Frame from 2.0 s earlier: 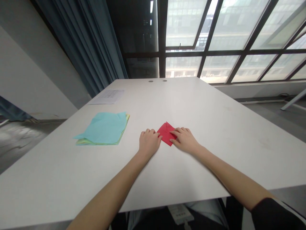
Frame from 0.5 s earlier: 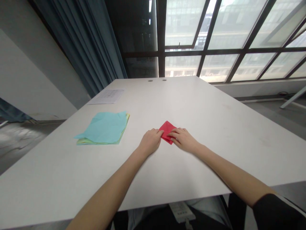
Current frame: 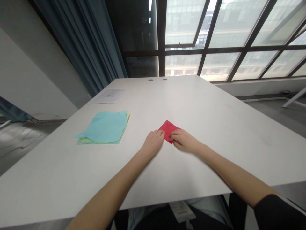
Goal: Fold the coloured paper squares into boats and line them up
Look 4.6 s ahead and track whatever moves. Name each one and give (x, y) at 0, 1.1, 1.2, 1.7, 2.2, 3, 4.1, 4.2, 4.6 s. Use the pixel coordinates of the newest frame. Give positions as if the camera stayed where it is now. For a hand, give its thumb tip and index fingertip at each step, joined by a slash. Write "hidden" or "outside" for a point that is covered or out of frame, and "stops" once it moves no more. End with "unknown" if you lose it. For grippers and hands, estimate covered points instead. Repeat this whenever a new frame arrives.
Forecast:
red folded paper: (168, 131) (166, 129) (167, 129) (168, 122) (174, 116) (169, 132) (167, 134) stops
left hand: (162, 137)/(165, 135) (160, 131)/(156, 126) (160, 133)/(157, 125) (163, 129)/(155, 122) (158, 130)/(156, 124) (162, 134)/(163, 132) (165, 136)/(162, 135) stops
right hand: (175, 141)/(169, 143) (172, 141)/(170, 142) (172, 140)/(171, 141) (174, 129)/(180, 123) (182, 125)/(180, 123) (178, 130)/(176, 129) (176, 132)/(174, 132) (173, 134)/(171, 132) (171, 137)/(170, 132)

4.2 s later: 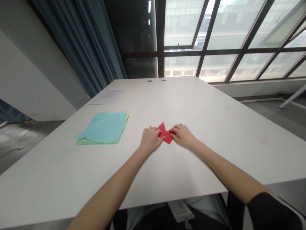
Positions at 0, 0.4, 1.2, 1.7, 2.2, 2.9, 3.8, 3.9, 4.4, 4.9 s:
left hand: (165, 137)/(162, 135) (164, 136)/(161, 135) (156, 135)/(160, 134) (160, 137)/(164, 136) (160, 137)/(163, 134) (165, 136)/(165, 133) (167, 131)/(164, 129) (167, 131)/(164, 129) (167, 132)/(164, 129) (164, 134)/(163, 125)
right hand: (171, 134)/(169, 132) (169, 137)/(168, 133) (169, 139)/(168, 132) (169, 139)/(166, 135) (171, 144)/(168, 144) (170, 143)/(170, 144) (167, 137)/(166, 133) (167, 137)/(166, 132) (169, 137)/(166, 131) (170, 136)/(167, 128)

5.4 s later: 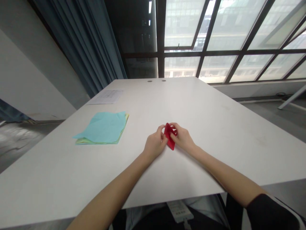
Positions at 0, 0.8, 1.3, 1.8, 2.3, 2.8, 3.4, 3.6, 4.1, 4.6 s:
left hand: (165, 137)/(166, 127) (158, 135)/(163, 130) (165, 144)/(165, 135) (165, 140)/(167, 133) (167, 143)/(166, 131) (163, 143)/(164, 131) (160, 141)/(162, 138) (160, 138)/(161, 138) (159, 134)/(163, 132) (162, 138)/(166, 136)
right hand: (172, 133)/(168, 126) (173, 132)/(170, 129) (172, 141)/(168, 136) (171, 137)/(166, 136) (171, 138)/(167, 135) (170, 138)/(169, 136) (170, 139)/(168, 137) (170, 137)/(169, 137) (171, 133)/(168, 129) (171, 134)/(167, 133)

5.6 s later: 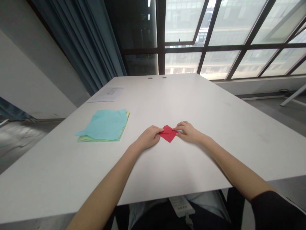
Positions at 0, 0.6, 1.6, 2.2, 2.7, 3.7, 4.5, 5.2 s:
red folded paper: (168, 134) (168, 128) (169, 134) (170, 134) (171, 134) (169, 134) (167, 126) (170, 128)
left hand: (159, 136)/(165, 131) (161, 128)/(163, 128) (162, 133)/(162, 132) (165, 136)/(168, 135) (171, 138)/(169, 137) (172, 137)/(161, 136) (168, 128)/(165, 129) (166, 129)/(168, 125)
right hand: (177, 133)/(172, 130) (175, 131)/(172, 130) (178, 130)/(174, 131) (177, 132)/(174, 134) (174, 134)/(173, 133) (174, 134)/(175, 131) (170, 133)/(171, 131) (176, 128)/(171, 124)

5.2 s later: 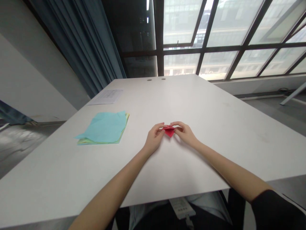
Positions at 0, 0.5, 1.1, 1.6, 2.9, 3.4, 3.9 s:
red folded paper: (169, 130) (166, 128) (168, 135) (168, 138) (166, 130) (169, 132) (170, 132)
right hand: (175, 130)/(170, 126) (171, 131)/(170, 128) (170, 130)/(170, 130) stops

